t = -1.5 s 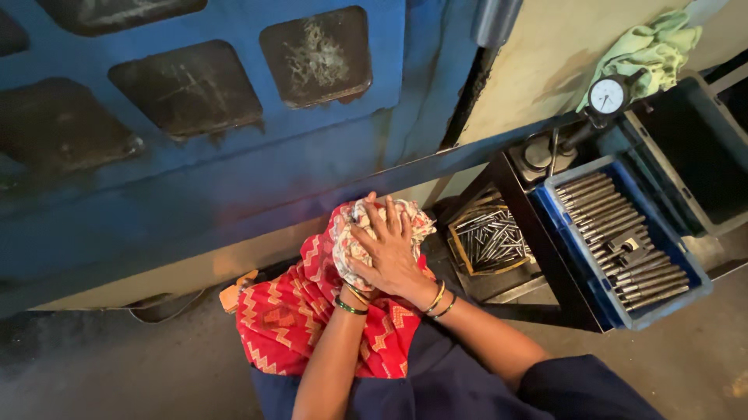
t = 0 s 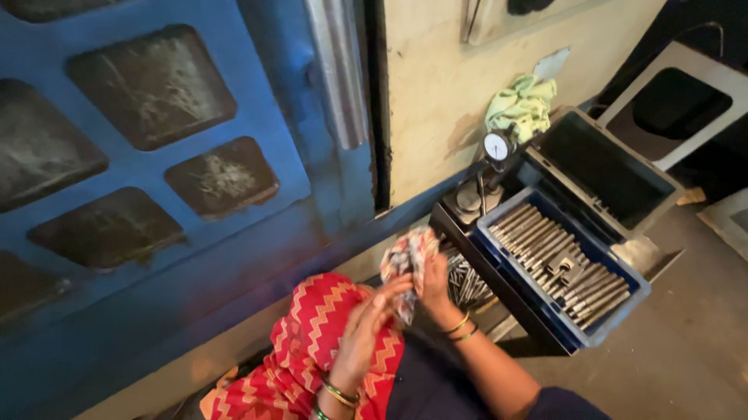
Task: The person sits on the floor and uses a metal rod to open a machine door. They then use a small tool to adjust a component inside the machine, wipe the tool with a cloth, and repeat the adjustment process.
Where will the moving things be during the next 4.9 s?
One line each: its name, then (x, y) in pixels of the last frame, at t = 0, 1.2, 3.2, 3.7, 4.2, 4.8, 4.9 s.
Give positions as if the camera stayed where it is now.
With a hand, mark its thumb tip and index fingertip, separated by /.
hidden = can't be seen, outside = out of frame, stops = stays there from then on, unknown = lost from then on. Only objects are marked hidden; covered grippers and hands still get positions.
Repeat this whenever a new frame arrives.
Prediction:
white floral cloth: (408, 266) (560, 176) (528, 191) stops
slim steel rod: hidden hidden (538, 212) (514, 219) (498, 207) (444, 201) (444, 199)
left hand: (375, 296)/(402, 285) (337, 100)/(304, 84) unknown
right hand: (425, 251)/(405, 243) (567, 167)/(586, 159) (521, 216)/(537, 208) (504, 229)/(514, 215) (482, 210)/(494, 205) (424, 198)/(439, 190) (425, 197)/(440, 190)

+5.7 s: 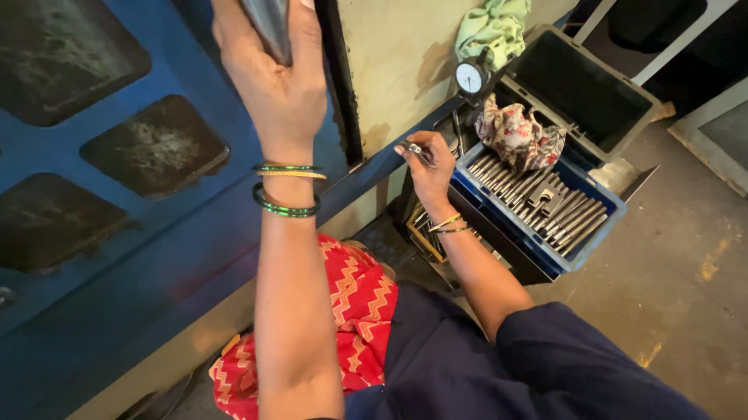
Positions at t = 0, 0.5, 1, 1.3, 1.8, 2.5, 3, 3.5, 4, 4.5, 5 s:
slim steel rod: (415, 149) (412, 162) (403, 171) (402, 174) (433, 132) (474, 166) (471, 176) (471, 185) (472, 185) (470, 190) (471, 184)
left hand: (307, 3)/outside (304, 9)/outside (299, 18)/(271, 23) (296, 17)/(271, 25) outside (291, 8)/outside (287, 10)/(273, 14) (296, 7)/(284, 26) outside/(288, 13) (290, 4)/(283, 20) (287, 7)/(279, 23)
right hand: (399, 149)/(411, 142) (397, 161)/(408, 155) (390, 170)/(401, 164) (392, 171)/(400, 165) (434, 138)/(434, 132) (492, 151)/(487, 154) (482, 155)/(483, 158) (477, 161)/(482, 168) stops

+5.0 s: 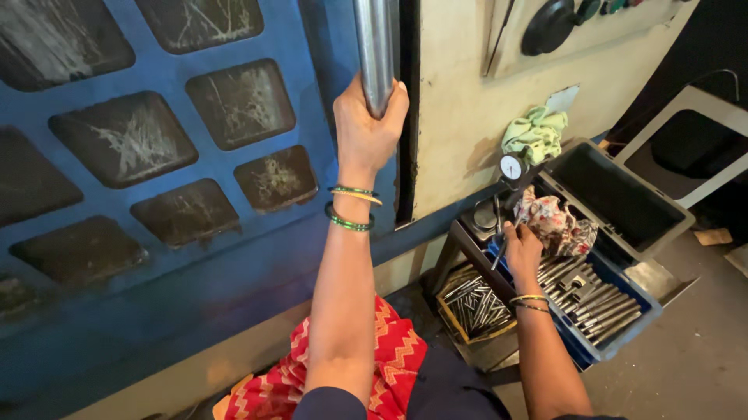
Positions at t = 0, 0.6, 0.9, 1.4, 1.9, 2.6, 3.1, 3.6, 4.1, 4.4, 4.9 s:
blue sliding machine door with steel handle: (234, 181) (182, 195) (175, 197) (175, 199) (161, 203) outside outside outside outside stops
slim steel rod: (505, 245) (503, 245) (506, 245) (503, 246) (504, 248) (496, 269) (421, 259) (254, 197) (178, 142) (201, 134) (187, 150)
slim steel rod: hidden hidden hidden hidden hidden hidden (88, 148) (88, 148) (128, 124) (159, 119) (188, 137)
left hand: (400, 83)/(391, 91) (350, 95)/(345, 103) (341, 98)/(335, 105) (341, 100)/(335, 107) (327, 108)/(321, 117) (142, 163)/(144, 179) unknown
right hand: (507, 223)/(512, 235) (505, 223)/(511, 234) (506, 223)/(513, 234) (506, 224)/(511, 233) (505, 227)/(512, 239) (501, 244)/(505, 249) (416, 248)/(420, 248) (238, 190)/(239, 184) (149, 129)/(158, 136) (189, 107)/(191, 121) (188, 116)/(186, 136)

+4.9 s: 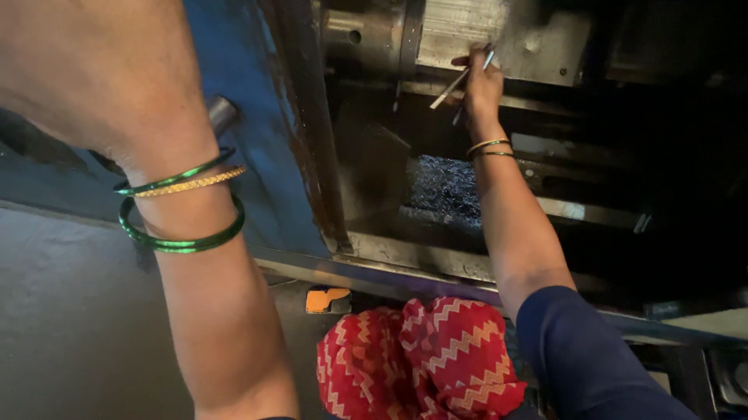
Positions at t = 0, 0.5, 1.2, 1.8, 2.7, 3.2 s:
slim steel rod: (452, 86) (453, 46) (437, 44) stops
slim steel rod: (476, 82) (477, 81) (458, 81) (447, 101) stops
left hand: (97, 14)/(76, 26) (102, 16)/(75, 30) (91, 12)/(57, 31) (91, 6)/(49, 29) outside/(42, 22) outside/(36, 23)
right hand: (478, 50)/(460, 70) (485, 37)/(466, 54) (449, 36)/(443, 62) (431, 93)/(460, 40) stops

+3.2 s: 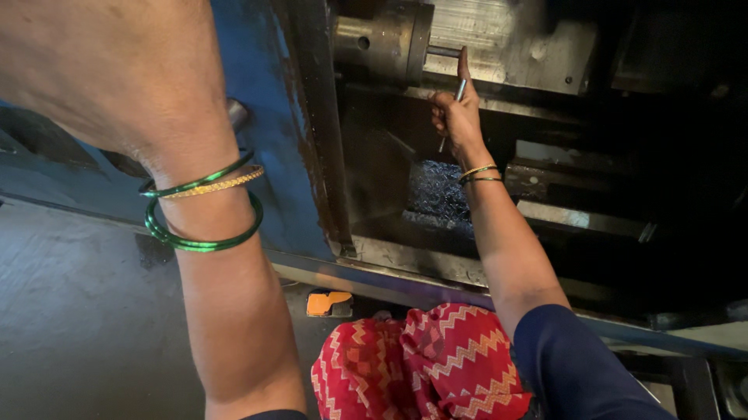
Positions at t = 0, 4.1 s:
blue sliding machine door with steel handle: (88, 169) outside
left hand: outside/(59, 24) outside
right hand: (435, 97)/(466, 49) outside

